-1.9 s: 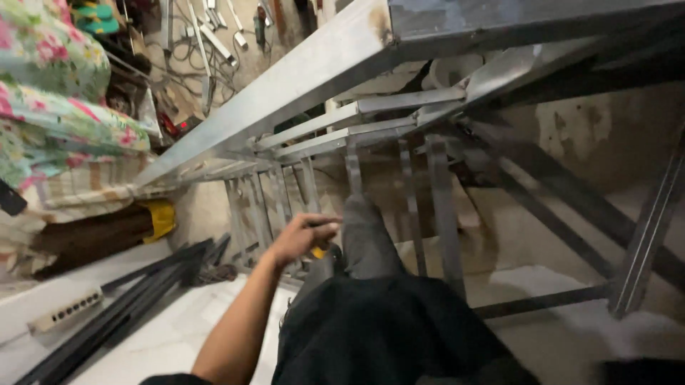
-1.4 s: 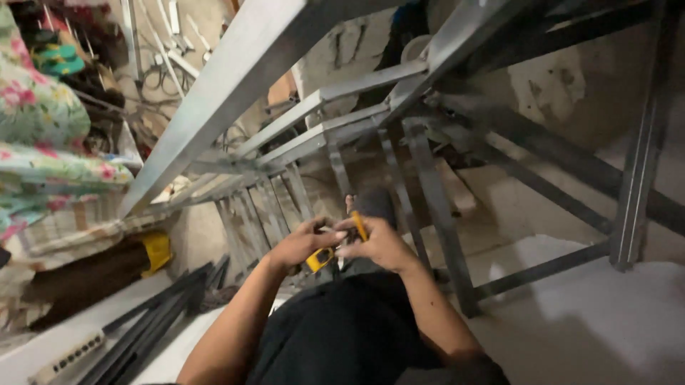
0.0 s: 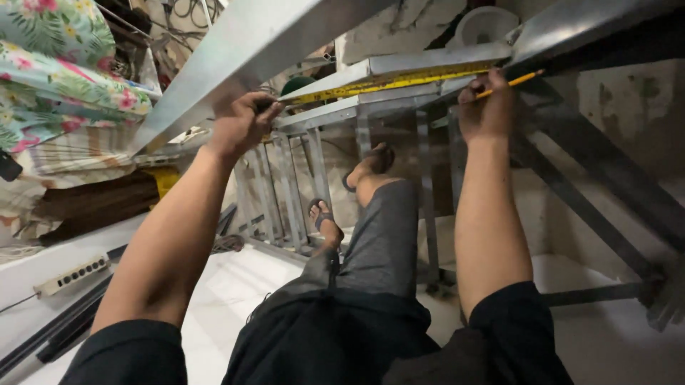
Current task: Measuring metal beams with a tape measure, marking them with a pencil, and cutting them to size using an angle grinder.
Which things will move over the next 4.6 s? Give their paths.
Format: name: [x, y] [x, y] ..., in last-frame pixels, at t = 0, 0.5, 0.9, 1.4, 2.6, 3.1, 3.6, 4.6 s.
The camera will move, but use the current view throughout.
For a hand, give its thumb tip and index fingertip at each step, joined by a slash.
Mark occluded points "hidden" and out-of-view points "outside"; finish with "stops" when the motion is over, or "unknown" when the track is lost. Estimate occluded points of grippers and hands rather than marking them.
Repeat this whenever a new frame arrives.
yellow tape measure: [263, 107] [266, 104] [264, 105] [262, 113] [261, 106] [261, 105] [262, 105] [249, 356]
yellow pencil: [510, 83] [511, 82] [505, 85] [525, 85] [526, 70] [526, 69] [527, 70] [160, 83]
left hand: [282, 105]/[280, 108] [288, 100]/[287, 110] [285, 99]/[282, 114] [280, 108]/[275, 106] [278, 95]/[275, 104] [278, 96]/[275, 104] [279, 97]/[276, 104] [236, 323]/[246, 330]
right hand: [494, 70]/[492, 74] [496, 71]/[491, 73] [493, 71]/[490, 66] [496, 69]/[484, 80] [499, 63]/[496, 73] [501, 64]/[498, 74] [505, 62]/[501, 73] [188, 113]/[188, 81]

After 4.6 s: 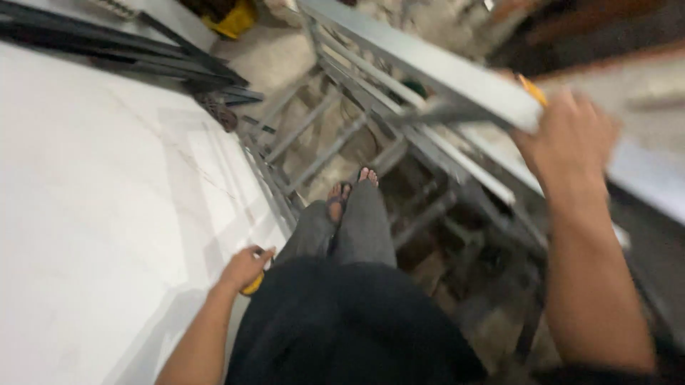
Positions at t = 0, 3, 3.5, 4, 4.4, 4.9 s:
yellow tape measure: [253, 280] hidden hidden hidden outside outside
yellow pencil: [532, 90] hidden hidden hidden outside outside

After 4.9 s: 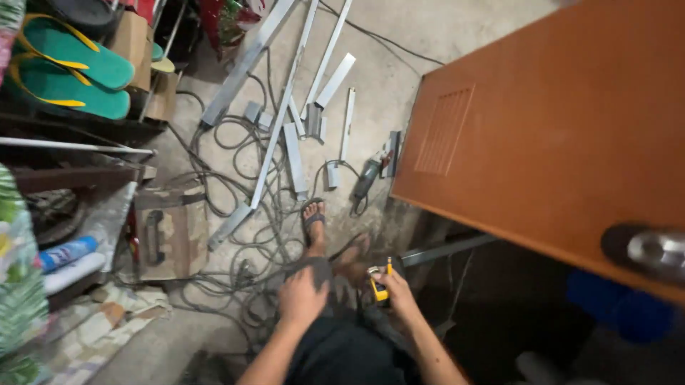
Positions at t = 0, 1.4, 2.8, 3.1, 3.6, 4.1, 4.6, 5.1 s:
yellow tape measure: [379, 286] [367, 111] [314, 156] [311, 155] [331, 156] [347, 145] [353, 131] [354, 124]
yellow pencil: [390, 267] [373, 98] [310, 147] [307, 145] [327, 147] [343, 138] [350, 126] [350, 121]
short narrow metal tube: [348, 124] [344, 120] [293, 171] [288, 178] [288, 170] [300, 184] [331, 159] [323, 152]
long narrow metal tube: [327, 56] [327, 56] [327, 56] [327, 56] [327, 56] [327, 56] [327, 56] [316, 78]
left hand: [328, 284]/[312, 280] [337, 144]/[333, 138] [288, 180]/[280, 176] [287, 186]/[275, 180] [281, 173]/[272, 175] [291, 209]/[284, 206] [322, 184]/[316, 182] [299, 122]/[297, 118]
right hand: [376, 276]/[372, 273] [365, 104]/[366, 102] [309, 162]/[311, 156] [310, 158]/[310, 155] [326, 160]/[327, 156] [342, 151]/[346, 141] [347, 138]/[351, 126] [351, 129]/[355, 122]

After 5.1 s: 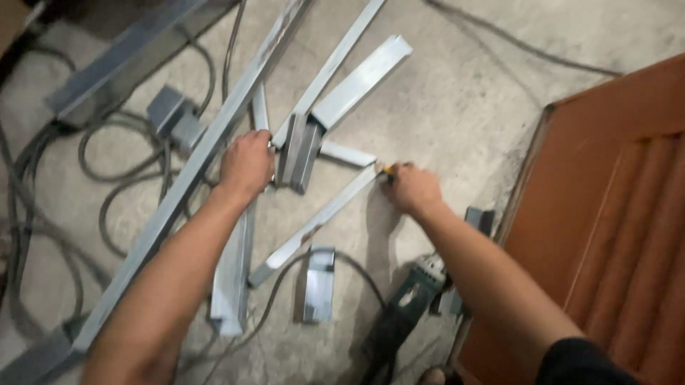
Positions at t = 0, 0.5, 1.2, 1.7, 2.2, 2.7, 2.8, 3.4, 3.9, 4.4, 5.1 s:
yellow tape measure: [393, 178] [425, 173] [331, 180] [231, 275] [188, 372] [199, 237] [203, 237] [218, 227] [229, 240] [222, 240] [194, 266]
yellow pencil: [386, 170] [424, 153] [318, 146] [207, 250] [184, 328] [211, 182] [216, 182] [222, 186] [243, 191] [230, 185] [196, 216]
long narrow metal tube: [330, 71] [321, 84] [234, 191] [139, 290] [139, 290] [182, 251] [178, 246] [206, 224] [191, 263] [191, 267] [186, 273]
left hand: [270, 150]/[269, 142] [279, 140]/[280, 136] [167, 323]/[182, 302] outside outside outside outside outside/[97, 381] [121, 359]/[123, 352] [132, 353]/[145, 355] [125, 352]/[147, 358]
right hand: [384, 187]/[395, 173] [412, 160]/[421, 166] [309, 177]/[318, 178] [222, 285]/[227, 276] [201, 362]/[209, 347] [210, 217]/[244, 208] [215, 217]/[237, 205] [218, 225]/[248, 205] [234, 221]/[261, 195] [226, 221]/[246, 184] [182, 226]/[208, 211]

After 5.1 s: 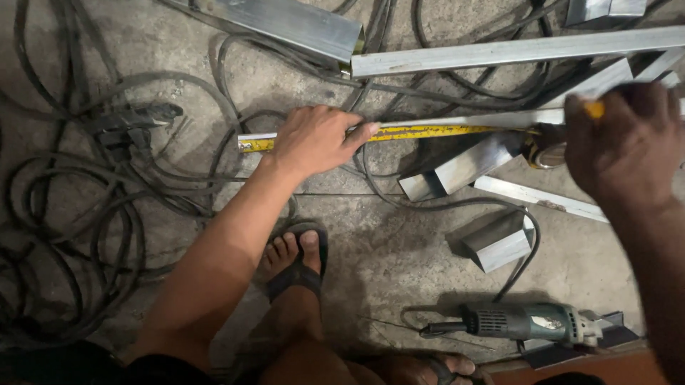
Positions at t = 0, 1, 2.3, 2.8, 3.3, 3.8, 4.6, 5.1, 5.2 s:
yellow tape measure: [548, 150] [548, 129] stops
yellow pencil: [592, 109] [437, 72] [438, 73] [453, 69] [471, 110] [461, 116] stops
long narrow metal tube: [466, 122] [502, 125] [506, 128] [512, 129] [474, 130] [473, 131] [469, 132] stops
right hand: [569, 100]/[600, 117] [407, 116]/[410, 114] [405, 118]/[409, 117] [414, 108]/[420, 108] [422, 145]/[428, 150] [422, 149]/[423, 151] [423, 158]/[419, 159] stops

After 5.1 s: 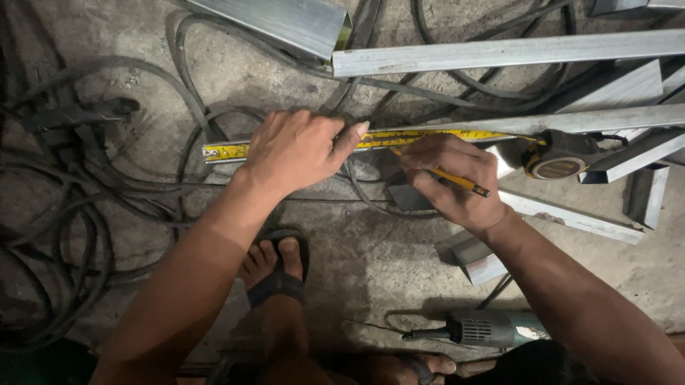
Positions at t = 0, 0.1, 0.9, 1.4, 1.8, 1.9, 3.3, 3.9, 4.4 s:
yellow tape measure: [557, 158] [556, 158] [549, 167] [507, 236] [459, 278] [442, 283] [433, 288] [433, 288] hidden
yellow pencil: [449, 176] [446, 179] [549, 172] [507, 215] [439, 290] [425, 291] hidden [396, 339] [396, 339]
green angle grinder: [501, 328] [501, 328] [501, 328] [501, 328] [501, 328] [501, 328] [525, 339] outside outside
left hand: [357, 131]/[336, 148] [357, 133]/[335, 148] [362, 150]/[336, 141] [361, 232]/[359, 232] [361, 228]/[366, 196] [334, 201]/[329, 151] [480, 383]/[500, 348] outside/[619, 305] [532, 323]/[549, 257]
right hand: [412, 174]/[406, 172] [412, 177]/[405, 175] [524, 188]/[551, 143] [485, 254]/[510, 195] [437, 307]/[449, 270] [428, 316]/[440, 278] [516, 330]/[505, 325] outside [621, 265]/[635, 228]

